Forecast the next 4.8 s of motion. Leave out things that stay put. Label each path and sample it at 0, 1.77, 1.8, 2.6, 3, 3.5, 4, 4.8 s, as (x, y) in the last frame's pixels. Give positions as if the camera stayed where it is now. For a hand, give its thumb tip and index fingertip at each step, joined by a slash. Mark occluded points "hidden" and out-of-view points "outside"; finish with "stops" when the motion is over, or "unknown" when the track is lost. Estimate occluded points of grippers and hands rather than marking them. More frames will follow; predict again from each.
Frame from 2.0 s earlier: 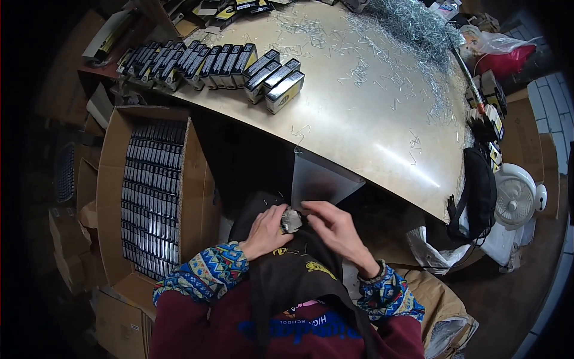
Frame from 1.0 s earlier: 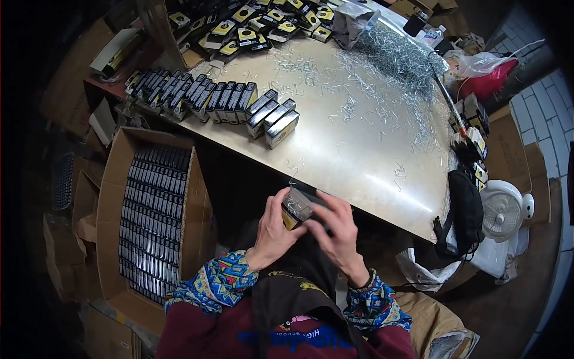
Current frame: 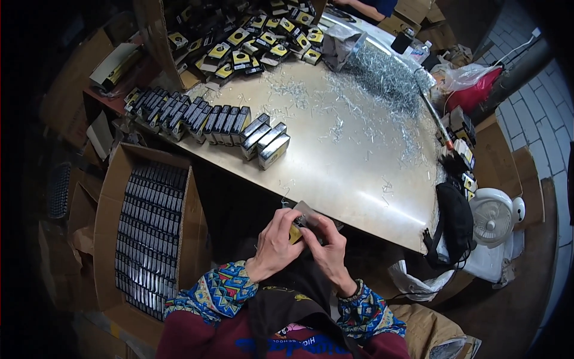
small black and yellow box: (300, 226) (344, 195) (339, 195) (295, 147) stops
small black and yellow box: hidden hidden hidden hidden (248, 66) (253, 64) (248, 243) (288, 261)
left hand: (304, 235)/(297, 212) (312, 222)/(303, 195) (313, 220)/(304, 190) (247, 97)/(251, 90) (238, 69)/(255, 58) (264, 63)/(257, 60) (248, 231)/(252, 225) (295, 274)/(280, 250)
right hand: (300, 230)/(304, 217) (343, 208)/(345, 196) (353, 201)/(357, 188) (334, 146)/(336, 131) (356, 145)/(362, 133) (362, 169)/(369, 156) (342, 165)/(348, 151) (307, 244)/(300, 233)

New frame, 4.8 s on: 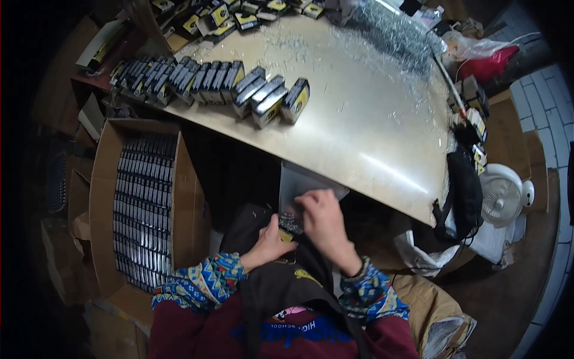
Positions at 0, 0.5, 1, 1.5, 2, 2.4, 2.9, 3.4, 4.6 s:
small black and yellow box: (287, 230) (270, 234) (302, 203) (300, 198) (297, 192) (301, 206) (302, 203) (303, 206) (298, 198)
left hand: (295, 244)/(279, 218) (277, 247)/(271, 217) (305, 220)/(293, 176) (301, 213)/(295, 180) (307, 206)/(287, 167) (312, 227)/(304, 188) (315, 223)/(305, 179) (310, 226)/(306, 187) (301, 205)/(293, 179)
right hand: (308, 212)/(300, 200) (287, 236)/(282, 224) (324, 197)/(323, 194) (313, 191)/(318, 181) (310, 198)/(307, 182) (308, 195)/(322, 162) (313, 184)/(324, 161) (308, 202)/(325, 173) (308, 197)/(310, 186)

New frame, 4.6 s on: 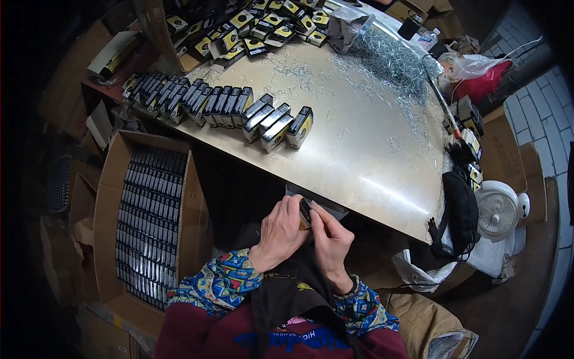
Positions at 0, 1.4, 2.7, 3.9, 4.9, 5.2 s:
small black and yellow box: (304, 215) (302, 140) stops
small black and yellow box: hidden (250, 68) (282, 253) (290, 244) (296, 214) (301, 213)
left hand: (305, 222)/(299, 197) (246, 81)/(259, 59) (286, 245)/(287, 236) (299, 250)/(292, 218) (305, 229)/(291, 196) (309, 229)/(296, 188)
right hand: (313, 214)/(315, 204) (350, 118)/(352, 107) (306, 178)/(316, 159) (301, 240)/(300, 231) (311, 214)/(311, 203) (308, 224)/(314, 208)

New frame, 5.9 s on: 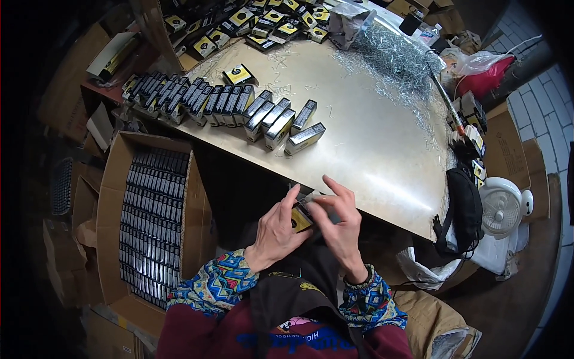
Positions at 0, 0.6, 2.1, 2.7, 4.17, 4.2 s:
small black and yellow box: (302, 215) (300, 209) (298, 215) (334, 181) hidden hidden
left hand: (311, 230)/(294, 185) (311, 225)/(292, 182) (305, 219)/(293, 199) (332, 196)/(319, 168) (188, 88)/(160, 100) (185, 89)/(156, 100)
right hand: (314, 206)/(318, 201) (312, 204)/(313, 197) (305, 218)/(306, 208) (355, 181)/(357, 171) (190, 67)/(197, 64) (194, 62)/(201, 58)

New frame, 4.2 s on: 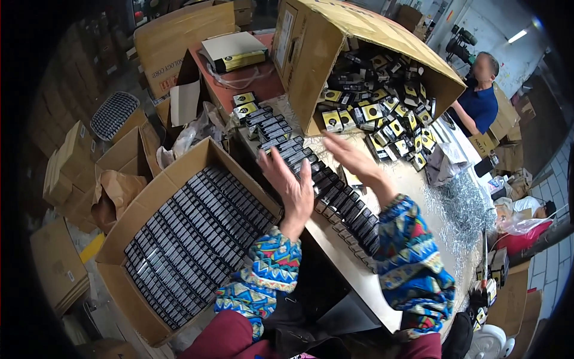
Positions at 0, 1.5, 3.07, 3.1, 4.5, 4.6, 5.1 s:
row of small black boxes: (347, 214) (367, 233) (172, 280) (172, 281) (158, 280) (157, 280) (173, 265)
left hand: (307, 161)/(270, 146) (310, 178)/(293, 170) (162, 243)/(155, 245) (163, 243)/(156, 245) (163, 248)/(148, 250) (160, 248)/(148, 253) (154, 229)/(158, 236)
right hand: (325, 139)/(324, 132) (394, 278)/(413, 266) (202, 304)/(200, 304) (203, 303)/(201, 304) (203, 295)/(197, 298) (201, 294)/(195, 299) (203, 290)/(201, 296)

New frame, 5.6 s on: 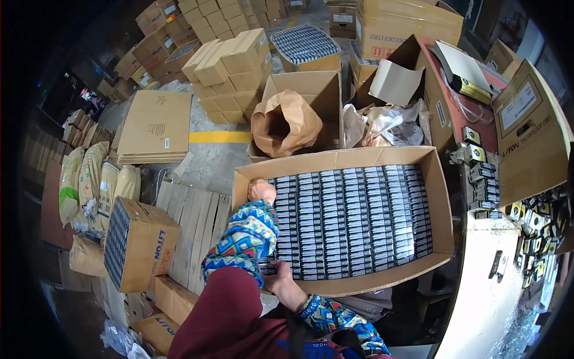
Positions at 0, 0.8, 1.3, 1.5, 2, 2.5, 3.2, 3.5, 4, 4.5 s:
small black and yellow box: (496, 265) (496, 265) (496, 265) (496, 265) (482, 270) (479, 286) (368, 333) (355, 358) outside outside
row of small black boxes: (269, 251) (270, 239) (270, 239) (270, 239) hidden hidden hidden hidden hidden hidden
bunch of small metal hooks: hidden hidden hidden hidden hidden (488, 301) (444, 343) (461, 332) outside hidden
left hand: (267, 186)/(262, 186) (255, 270)/(256, 266) (216, 256)/(210, 248) (366, 251)/(355, 246) (467, 266)/(482, 260) (476, 286)/(474, 276) (370, 319)/(376, 314) (354, 351)/(358, 347) (355, 357)/(361, 350) (341, 358)/(359, 343)
right hand: (268, 260)/(261, 260) (331, 256)/(328, 249) (394, 314)/(391, 298) (467, 315)/(478, 306) (495, 296)/(502, 294) (473, 299)/(483, 287) (459, 343)/(466, 332) (452, 334)/(464, 324) outside outside

